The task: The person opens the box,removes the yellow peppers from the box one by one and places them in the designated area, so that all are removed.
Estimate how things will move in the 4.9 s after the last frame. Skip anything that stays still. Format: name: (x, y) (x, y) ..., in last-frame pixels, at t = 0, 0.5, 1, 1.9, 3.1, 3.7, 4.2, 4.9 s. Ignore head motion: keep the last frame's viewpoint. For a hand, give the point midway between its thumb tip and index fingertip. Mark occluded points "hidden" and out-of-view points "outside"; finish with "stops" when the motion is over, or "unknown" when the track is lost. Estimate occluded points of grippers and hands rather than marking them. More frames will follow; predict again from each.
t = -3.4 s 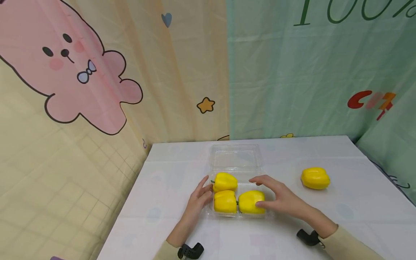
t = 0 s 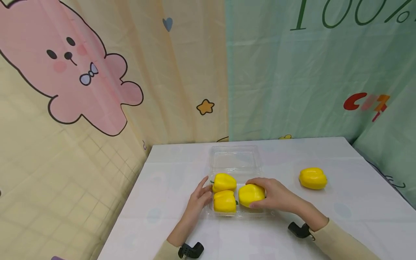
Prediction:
yellow bell pepper: (252, 196) (254, 193) (255, 189) (259, 188) (269, 188) stops
right hand: (246, 196) (248, 194) (250, 189) (254, 187) (265, 187) stops

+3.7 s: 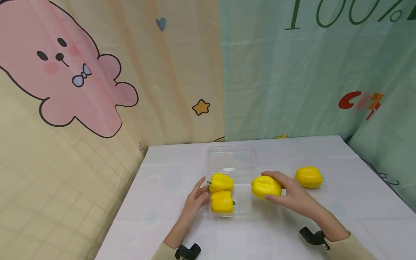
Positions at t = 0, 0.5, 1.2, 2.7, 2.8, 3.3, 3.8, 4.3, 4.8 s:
yellow bell pepper: (266, 188) (267, 187) (267, 188) (267, 189) (266, 189) (269, 187) (273, 187) (279, 188) (283, 191)
right hand: (262, 186) (262, 185) (263, 185) (263, 187) (263, 187) (266, 185) (269, 186) (274, 187) (279, 190)

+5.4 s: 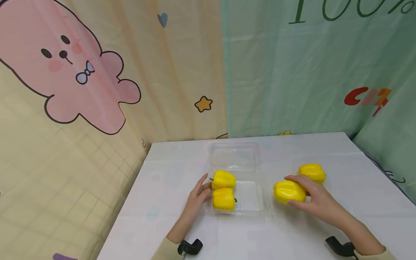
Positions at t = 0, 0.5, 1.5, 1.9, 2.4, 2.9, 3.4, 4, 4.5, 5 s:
yellow bell pepper: (290, 192) (293, 195) (302, 194) (306, 194) (309, 194) (314, 193) (317, 193) stops
right hand: (286, 191) (289, 193) (299, 191) (303, 190) (308, 191) (313, 191) (315, 191) (316, 192) stops

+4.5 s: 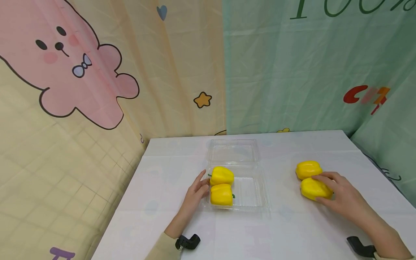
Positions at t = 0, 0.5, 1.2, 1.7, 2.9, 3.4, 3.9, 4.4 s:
right hand: (315, 191) (315, 192) (316, 192) (314, 189) (278, 174) (259, 172) (250, 171) (240, 169)

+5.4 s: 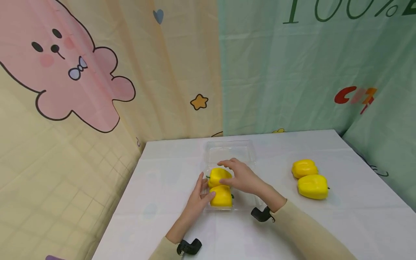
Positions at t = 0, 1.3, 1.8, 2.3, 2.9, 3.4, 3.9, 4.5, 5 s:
yellow bell pepper: (220, 178) (221, 178) (220, 177) (220, 176) (219, 174) (219, 172) (221, 170) (225, 168) (228, 166)
right hand: (218, 174) (213, 178) (213, 178) (212, 176) (212, 174) (213, 171) (215, 170) (220, 167) (223, 165)

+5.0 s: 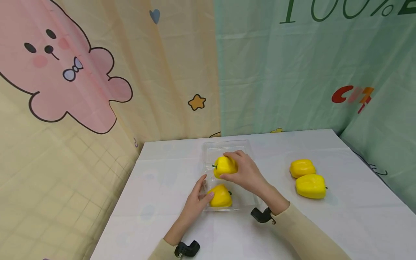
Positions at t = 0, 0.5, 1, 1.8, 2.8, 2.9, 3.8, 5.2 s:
yellow bell pepper: (226, 167) (230, 165) (236, 164) (247, 162) (250, 158) (250, 157) (256, 156) (271, 162)
right hand: (221, 166) (226, 165) (232, 164) (243, 161) (246, 156) (246, 156) (252, 155) (268, 161)

